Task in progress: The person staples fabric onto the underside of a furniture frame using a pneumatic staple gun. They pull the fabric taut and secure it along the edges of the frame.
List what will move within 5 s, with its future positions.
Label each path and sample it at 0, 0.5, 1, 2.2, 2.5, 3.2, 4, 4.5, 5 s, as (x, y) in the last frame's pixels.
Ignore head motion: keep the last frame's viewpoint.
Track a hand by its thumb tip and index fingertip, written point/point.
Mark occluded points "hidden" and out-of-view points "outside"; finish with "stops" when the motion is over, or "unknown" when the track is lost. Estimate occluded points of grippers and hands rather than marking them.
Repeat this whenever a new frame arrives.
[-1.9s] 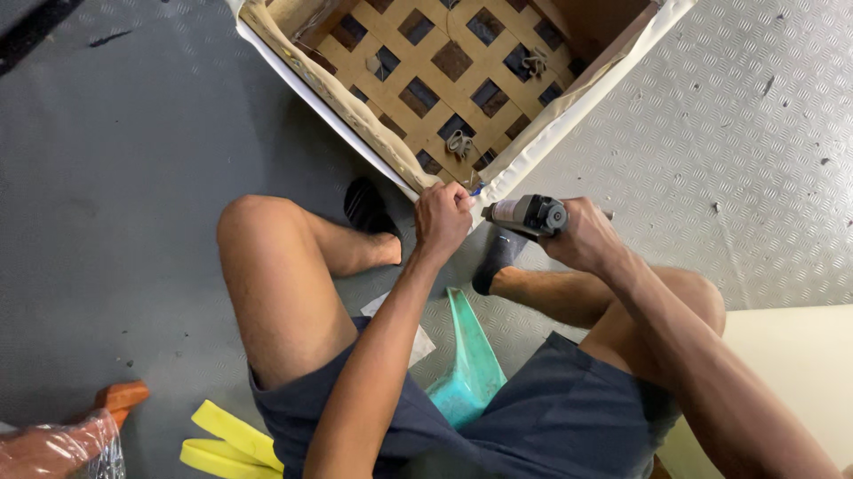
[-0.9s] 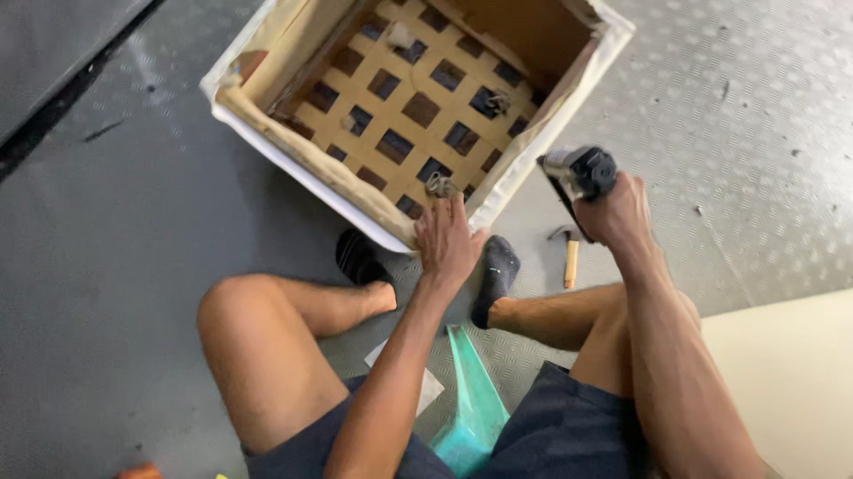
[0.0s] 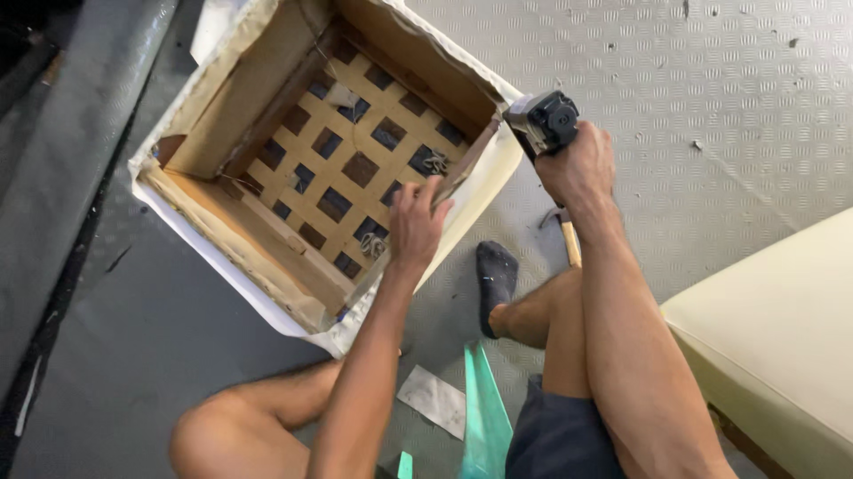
wooden furniture frame with webbing and cream fabric: (340, 160) (339, 157) (341, 156) (335, 163) (334, 166) (335, 169) (335, 171) stops
pneumatic staple gun: (541, 124) (535, 132) (532, 138) (537, 154) (539, 157) (533, 166) (521, 170) (504, 183) (502, 191)
left hand: (445, 205)/(432, 184) (434, 178)/(431, 180) (480, 170)/(470, 172) (467, 171)/(461, 180) (470, 169)/(464, 179) (471, 171)/(466, 178) (462, 195)/(451, 202) (457, 188)/(450, 197) (446, 200)/(441, 207)
right hand: (545, 147)/(558, 143) (538, 154)/(547, 149) (541, 159)/(550, 154) (546, 173)/(550, 164) (546, 180)/(544, 168) (540, 195)/(531, 181) (526, 199)/(522, 184) (511, 205)/(508, 195) (515, 214)/(504, 202)

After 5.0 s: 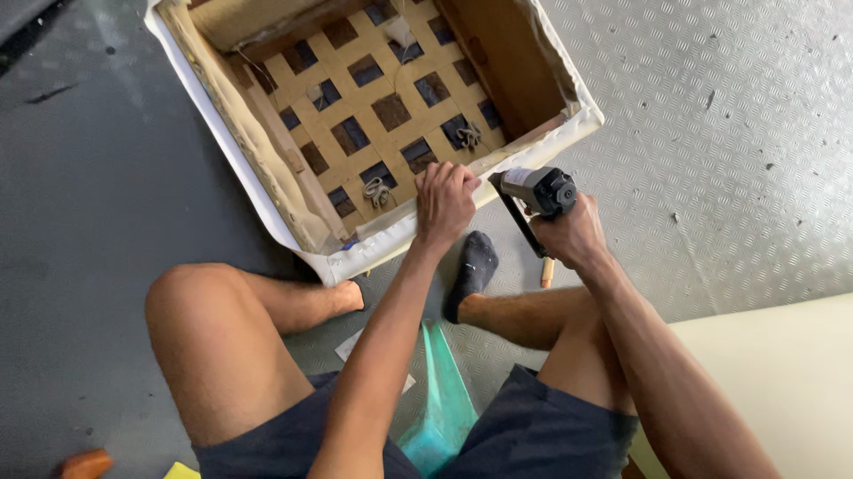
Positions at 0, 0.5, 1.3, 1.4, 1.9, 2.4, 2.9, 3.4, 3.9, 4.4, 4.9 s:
wooden furniture frame with webbing and cream fabric: (377, 106) (377, 108) (378, 112) (377, 112) (388, 89) (382, 97) (388, 112) (424, 102) stops
pneumatic staple gun: (537, 192) (533, 194) (516, 199) (519, 196) (597, 159) (625, 151) (662, 155) (679, 169) (677, 174) (600, 170) (591, 174)
left hand: (477, 179)/(469, 184) (469, 194)/(443, 174) (464, 219)/(443, 173) (463, 219)/(441, 173) (416, 158)/(406, 138) (260, 188)/(269, 182) (388, 258)/(382, 238) (528, 250)/(513, 215) (564, 201)/(553, 193) (563, 203)/(552, 196) (568, 194)/(564, 191)
right hand: (541, 217)/(533, 202) (536, 220)/(528, 202) (515, 221)/(517, 204) (519, 219)/(521, 202) (585, 185)/(593, 181) (608, 175)/(614, 178) (644, 166)/(650, 172) (660, 187)/(668, 187) (660, 188)/(670, 189) (580, 182)/(598, 184) (568, 185)/(586, 193)

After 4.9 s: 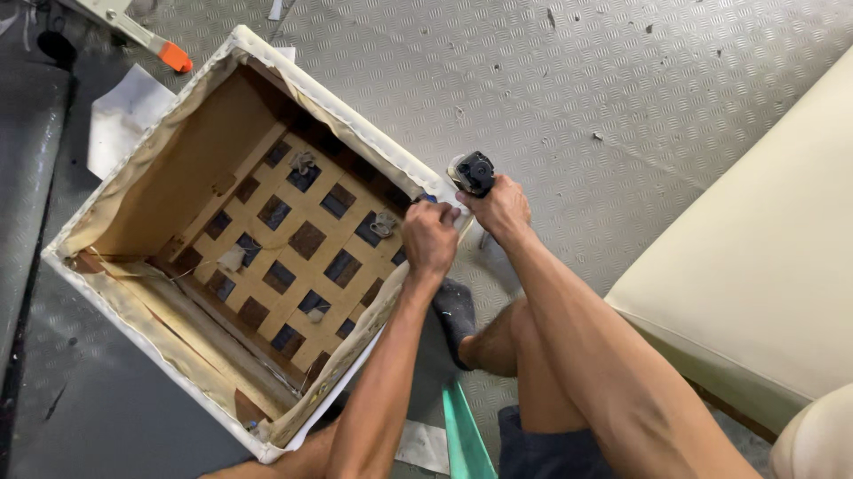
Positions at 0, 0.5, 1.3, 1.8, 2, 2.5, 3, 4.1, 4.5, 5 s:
wooden furniture frame with webbing and cream fabric: (273, 242) (267, 246) (263, 249) (262, 249) (265, 250) (260, 253) (262, 253) (267, 256) (270, 258) (259, 266)
pneumatic staple gun: (472, 173) (526, 178) (516, 217) (513, 217) (512, 211) (500, 202) (514, 226) (508, 235) (508, 234) (521, 249)
left hand: (455, 212)/(452, 211) (458, 204)/(449, 203) (460, 205)/(455, 206) (459, 202)/(456, 202) (462, 215)/(454, 211) (448, 233)/(444, 238) (446, 228)/(442, 234) (452, 227)/(447, 234) (453, 228)/(451, 234) (445, 268)/(434, 268)
right hand: (458, 198)/(483, 188) (533, 201)/(539, 190) (522, 235)/(528, 225) (519, 232)/(524, 224) (521, 230)/(515, 219) (511, 224)/(517, 216) (520, 251)/(510, 233) (513, 259)/(504, 244) (504, 257)/(511, 245) (506, 277)/(517, 266)

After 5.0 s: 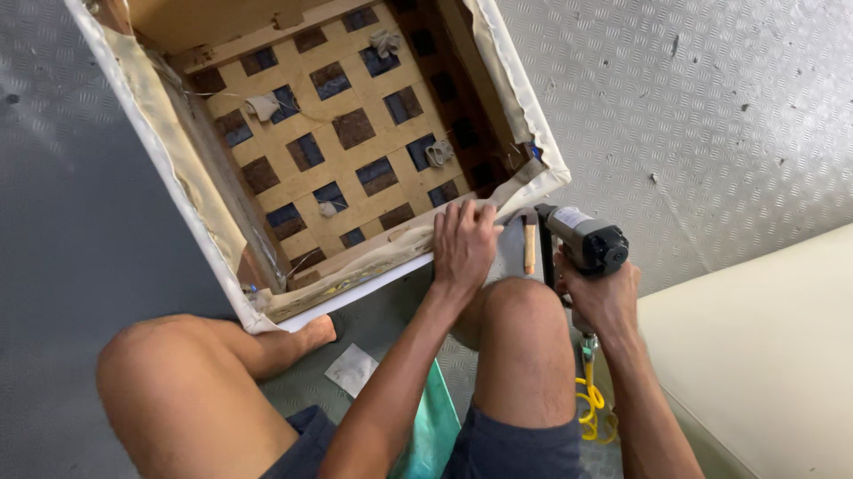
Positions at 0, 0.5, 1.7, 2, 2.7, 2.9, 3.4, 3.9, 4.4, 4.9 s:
wooden furniture frame with webbing and cream fabric: (327, 122) (329, 121) (338, 134) (339, 136) (338, 136) (339, 135) (339, 138) (339, 139) (335, 130) (334, 111)
pneumatic staple gun: (585, 241) (559, 239) (563, 215) (561, 218) (554, 220) (546, 219) (546, 222) (547, 220) (589, 249) (583, 257)
left hand: (501, 224)/(490, 219) (485, 196)/(481, 198) (495, 194)/(490, 198) (496, 194)/(491, 200) (499, 196)/(493, 201) (500, 195)/(494, 200) (500, 197)/(494, 203) (500, 197)/(494, 202) (461, 234)/(447, 215) (455, 219)/(446, 216)
right hand: (559, 260)/(568, 255) (535, 252)/(551, 245) (538, 234)/(554, 238) (535, 238)/(548, 240) (527, 241)/(540, 243) (521, 240)/(534, 241) (522, 244)/(538, 242) (522, 242)/(540, 235) (557, 266)/(570, 269) (554, 272)/(568, 281)

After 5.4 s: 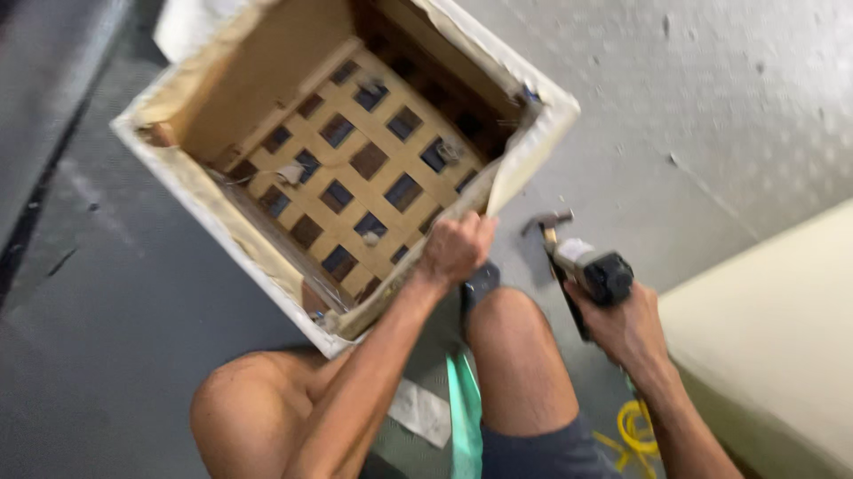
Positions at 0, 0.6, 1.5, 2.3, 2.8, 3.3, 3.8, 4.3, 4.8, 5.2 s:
wooden furniture frame with webbing and cream fabric: (349, 146) (333, 150) (332, 171) (336, 171) (335, 171) (336, 172) (336, 171) (345, 156) stops
pneumatic staple gun: (592, 273) (537, 207) (557, 195) (557, 194) (561, 195) (544, 208) (580, 237) (588, 266) (580, 272) (550, 261)
left hand: (491, 230)/(481, 235) (483, 199)/(463, 219) (493, 207)/(476, 232) (493, 214)/(473, 231) (490, 214)/(479, 233) (491, 213)/(478, 234) (483, 242)/(484, 233) (481, 228)/(475, 212) (482, 225)/(475, 215) (478, 259)/(481, 235)
right hand: (569, 285)/(591, 282) (529, 231)/(546, 224) (548, 218)/(567, 200) (547, 217)/(564, 202) (551, 218)/(568, 211) (537, 229)/(551, 213) (562, 256)/(580, 254) (567, 283)/(585, 283) (562, 289)/(577, 295) (534, 278)/(547, 281)

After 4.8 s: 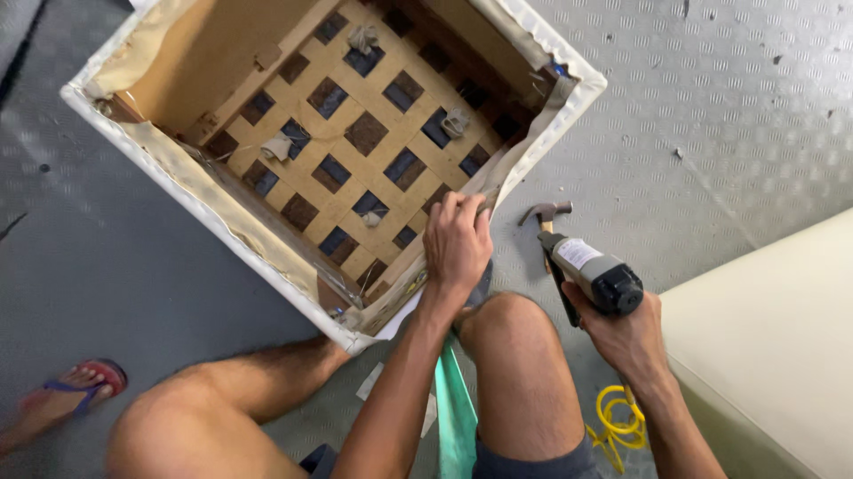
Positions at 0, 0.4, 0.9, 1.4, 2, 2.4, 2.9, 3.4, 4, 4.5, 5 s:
wooden furniture frame with webbing and cream fabric: (341, 122) (341, 129) (343, 134) (341, 135) (343, 133) (355, 137) (358, 142) (356, 133) (354, 133) (360, 124) (364, 115)
pneumatic staple gun: (593, 273) (563, 259) (539, 248) (536, 250) (618, 248) (606, 241) (593, 258) stops
claw hammer with wooden handle: (546, 226) (546, 226) (546, 226) (546, 226) (546, 226) (546, 226) (546, 226) (545, 228) (533, 279) (574, 258) (529, 236)
left hand: (488, 214)/(481, 202) (481, 250)/(486, 224) (488, 250)/(483, 228) (496, 245)/(470, 209) (487, 242)/(485, 228) (490, 249)/(488, 228) (482, 249)/(486, 232) (480, 247)/(483, 227) (482, 251)/(482, 230) (478, 240)/(477, 224) (474, 231)/(475, 224)
right hand: (570, 287)/(583, 293) (541, 275)/(553, 277) (520, 266)/(531, 262) (520, 268)/(534, 265) (593, 263)/(608, 269) (598, 258)/(627, 244) (562, 249)/(591, 224) (541, 226)/(544, 222) (508, 281)/(505, 275) (554, 261)/(553, 248) (522, 245)/(539, 220)

